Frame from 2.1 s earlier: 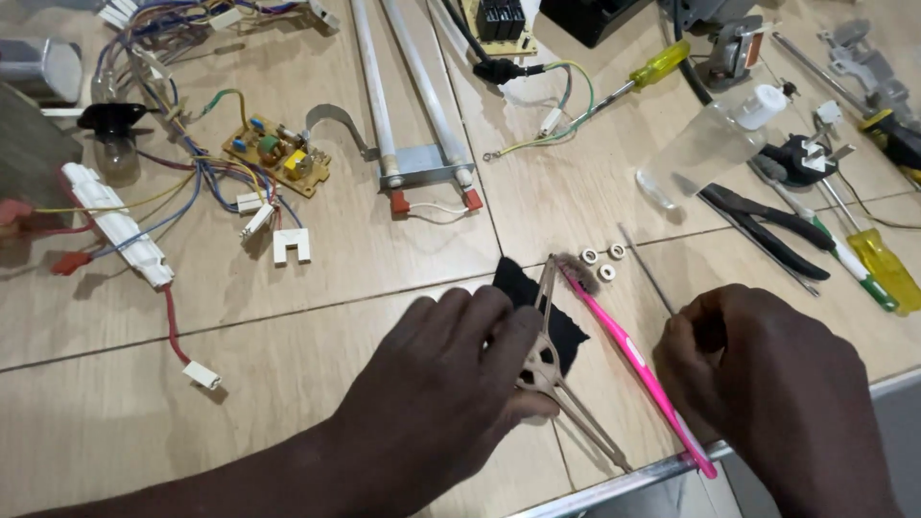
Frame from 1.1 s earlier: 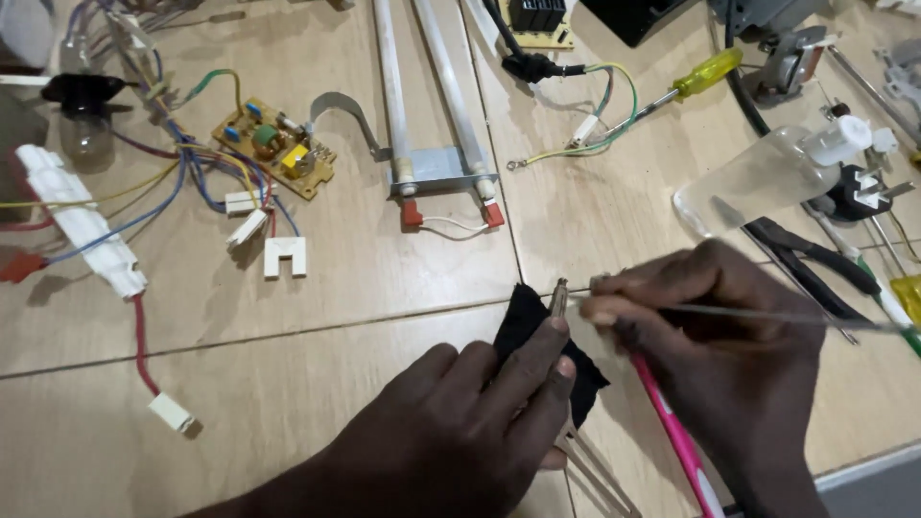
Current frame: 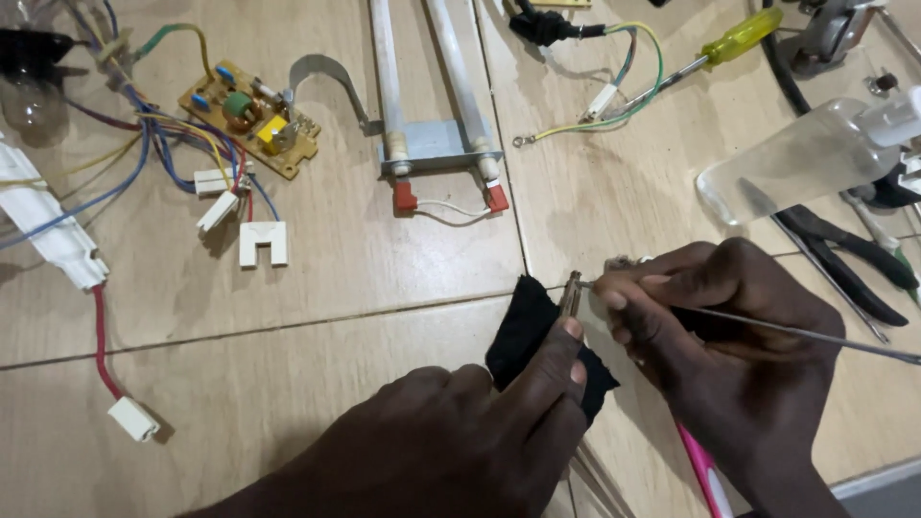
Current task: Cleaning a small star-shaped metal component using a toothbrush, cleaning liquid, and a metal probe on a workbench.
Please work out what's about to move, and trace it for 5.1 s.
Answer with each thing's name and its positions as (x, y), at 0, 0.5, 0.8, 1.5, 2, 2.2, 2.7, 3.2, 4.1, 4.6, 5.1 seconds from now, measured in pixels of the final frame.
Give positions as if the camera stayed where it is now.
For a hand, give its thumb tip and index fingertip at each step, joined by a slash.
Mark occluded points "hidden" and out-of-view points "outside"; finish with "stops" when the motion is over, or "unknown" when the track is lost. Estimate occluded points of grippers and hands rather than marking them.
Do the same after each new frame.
three-armed star-shaped component: (573, 417) (571, 418) (563, 420) (559, 405) (565, 408) (564, 407) (567, 410) (571, 410) stops
thin metal probe: (755, 322) (768, 308) (775, 298) (742, 334) (753, 305) (758, 328) (754, 348) (788, 288) (792, 300) (782, 323) (792, 345)
pink toothbrush: (691, 446) (691, 446) (691, 446) (691, 446) (653, 427) (629, 421) (630, 401) stops
left hand: (559, 393)/(545, 394) (534, 406)/(559, 375) (596, 476)/(561, 368) (597, 475)/(522, 389) (591, 470)/(529, 396) (588, 467)/(522, 402) (588, 459)/(531, 401) (589, 448)/(527, 419) (556, 393)/(541, 404) (572, 414)/(546, 405) (606, 450)/(533, 414)
right hand: (604, 287)/(639, 307) (608, 288)/(652, 307) (611, 280)/(657, 302) (586, 382)/(627, 357) (602, 351)/(642, 353) (605, 338)/(632, 361) (582, 379)/(619, 371) (692, 271)/(654, 295) (629, 312)/(682, 370) (622, 348)/(609, 369) (628, 372)/(614, 378)

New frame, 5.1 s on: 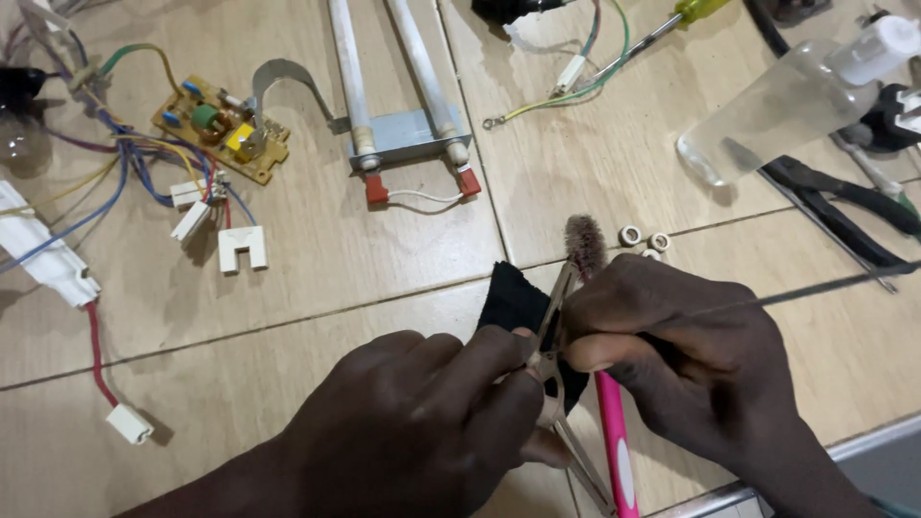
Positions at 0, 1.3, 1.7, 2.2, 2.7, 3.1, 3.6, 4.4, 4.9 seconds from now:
three-armed star-shaped component: (548, 384) (550, 388) (550, 391) (544, 387) (526, 393) (527, 401) (517, 399) (518, 395) (525, 390)
thin metal probe: (748, 304) (761, 238) (794, 294) (750, 297) (721, 359) (790, 334) (710, 482) (712, 505) (737, 505)
left hand: (580, 425)/(508, 396) (580, 451)/(508, 391) (578, 451)/(503, 394) (562, 441)/(510, 396) (559, 455)/(509, 349) (530, 453)/(537, 372) (522, 454)/(502, 380) (519, 440)/(482, 383) (519, 437)/(483, 376)
right hand: (586, 346)/(581, 353) (608, 278)/(591, 295) (613, 314)/(592, 334) (607, 334)/(575, 352) (597, 358)/(578, 354) (694, 309)/(705, 298) (585, 408)/(606, 423) (571, 403)/(604, 425) (610, 405)/(639, 427)

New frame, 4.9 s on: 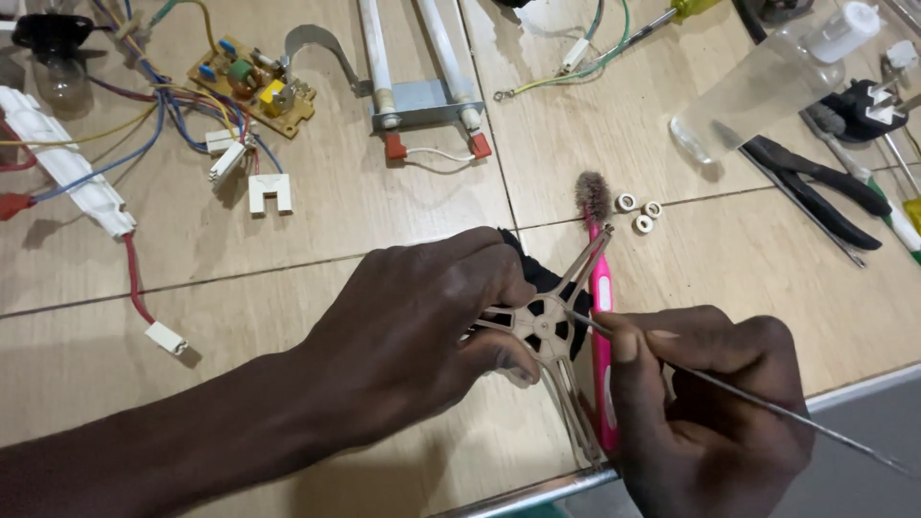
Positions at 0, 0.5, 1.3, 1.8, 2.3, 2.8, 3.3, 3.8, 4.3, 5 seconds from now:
three-armed star-shaped component: (544, 325) (541, 325) (546, 323) (550, 325) (560, 323) (551, 318) (556, 316) (551, 316) (554, 311) (559, 313)
thin metal probe: (737, 391) (731, 410) (801, 374) (709, 264) (716, 256) stops
pink toothbrush: (602, 309) (602, 309) (602, 309) (602, 309) (653, 297) (692, 362) (602, 399) (600, 346) (605, 398) (659, 359)
left hand: (537, 367)/(505, 313) (539, 369)/(508, 310) (544, 367)/(507, 310) (538, 375)/(523, 311) (548, 369)/(525, 309) (536, 360)/(529, 317) (552, 348)/(527, 331) (553, 358)/(519, 343) (539, 342)/(515, 314) (556, 353)/(534, 303)
right hand: (623, 330)/(649, 347) (622, 333)/(650, 365) (708, 332)/(745, 362) (694, 299)/(713, 297) (642, 323)/(652, 297) (716, 421)/(697, 361) (603, 479)/(596, 386) (613, 406)/(602, 340) (644, 444)/(641, 379) (682, 444)/(655, 366)

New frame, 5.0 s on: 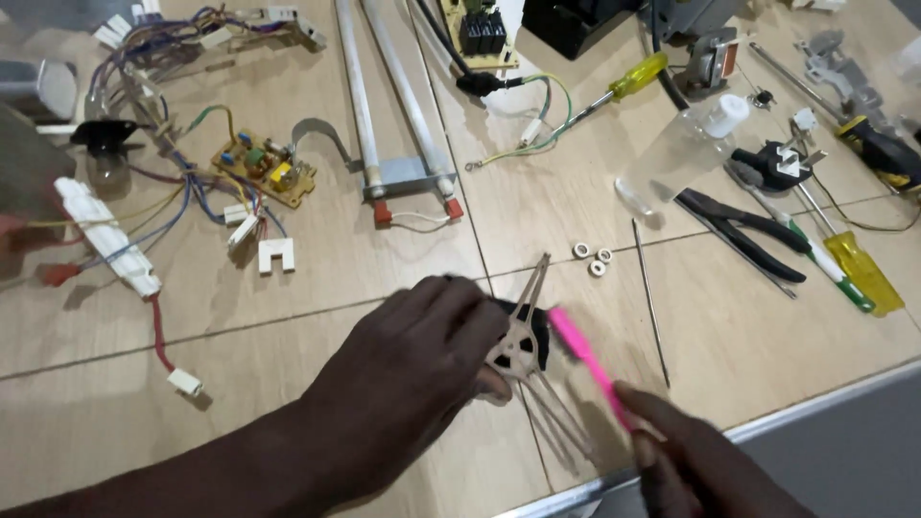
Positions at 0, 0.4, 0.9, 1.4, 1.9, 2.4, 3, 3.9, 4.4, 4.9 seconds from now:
three-armed star-shaped component: (514, 351) (515, 340) (522, 348) (518, 333) (514, 336) (511, 341) (478, 332) (509, 370) (491, 362) (466, 396)
pink toothbrush: (606, 388) (562, 320) (563, 356) (597, 251) (558, 273) (621, 304) (615, 316) (602, 331) (606, 365) (607, 380)
small black cloth: (527, 325) (528, 325) (487, 320) (492, 312) (492, 312) (492, 312) hidden hidden hidden hidden
left hand: (515, 387)/(491, 343) (497, 363)/(489, 355) (499, 366)/(493, 368) (482, 357)/(495, 350) (486, 357)/(480, 361) (533, 368)/(499, 313) (525, 318)/(495, 287) (569, 336)/(570, 376) (572, 341)/(555, 372) (580, 340)/(588, 343)
right hand: (642, 470)/(615, 398) (584, 504)/(574, 356) (587, 398)/(563, 302) (605, 329)/(589, 272) (585, 329)/(566, 271) (643, 339)/(636, 294) (630, 345)/(622, 300) (611, 376)/(614, 332) (616, 400)/(615, 355) (618, 434)/(611, 378)

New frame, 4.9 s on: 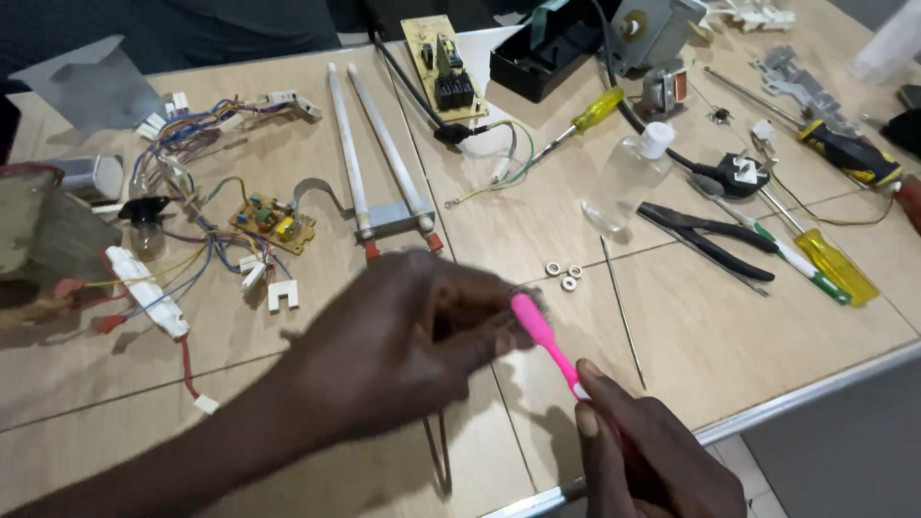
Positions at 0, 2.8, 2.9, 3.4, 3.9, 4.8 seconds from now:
three-armed star-shaped component: (439, 396) (493, 345) (495, 353) (509, 391) (535, 325) (468, 386)
pink toothbrush: (573, 381) hidden (605, 406) (724, 416) (662, 397) (725, 350)
left hand: (530, 341)/(543, 345) (548, 343)/(575, 353) (559, 356)/(552, 393) (541, 325)/(612, 336) (529, 362)/(605, 283) (530, 309)/(588, 272)

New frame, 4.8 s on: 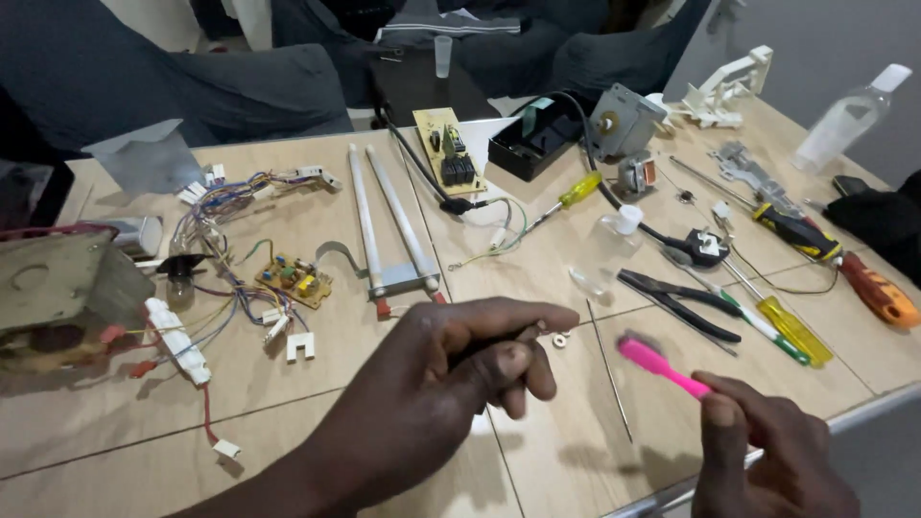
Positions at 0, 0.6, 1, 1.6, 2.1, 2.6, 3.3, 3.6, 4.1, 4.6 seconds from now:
three-armed star-shaped component: (482, 410) (487, 445) (488, 445) (435, 426) (446, 441) (454, 449) (448, 452) stops
thin metal probe: (609, 370) (609, 370) (609, 370) (609, 370) (590, 319) (667, 384) (602, 384) (620, 369) (619, 363) (615, 351)
pink toothbrush: (695, 388) (721, 388) (701, 394) (564, 422) stops
left hand: (534, 344)/(578, 317) (534, 343)/(578, 326) (536, 343)/(578, 327) (494, 344)/(500, 354) (500, 357)/(510, 355) (520, 384)/(531, 389) (504, 385)/(531, 386) stops
right hand: (707, 387)/(696, 370) (734, 379)/(723, 374) (713, 386)/(703, 377) (601, 406)/(605, 373) (601, 354)/(613, 366) (628, 384)/(640, 372) (546, 375)/(571, 386) (552, 369)/(577, 368) (547, 373)/(568, 372) (547, 364)/(568, 364)

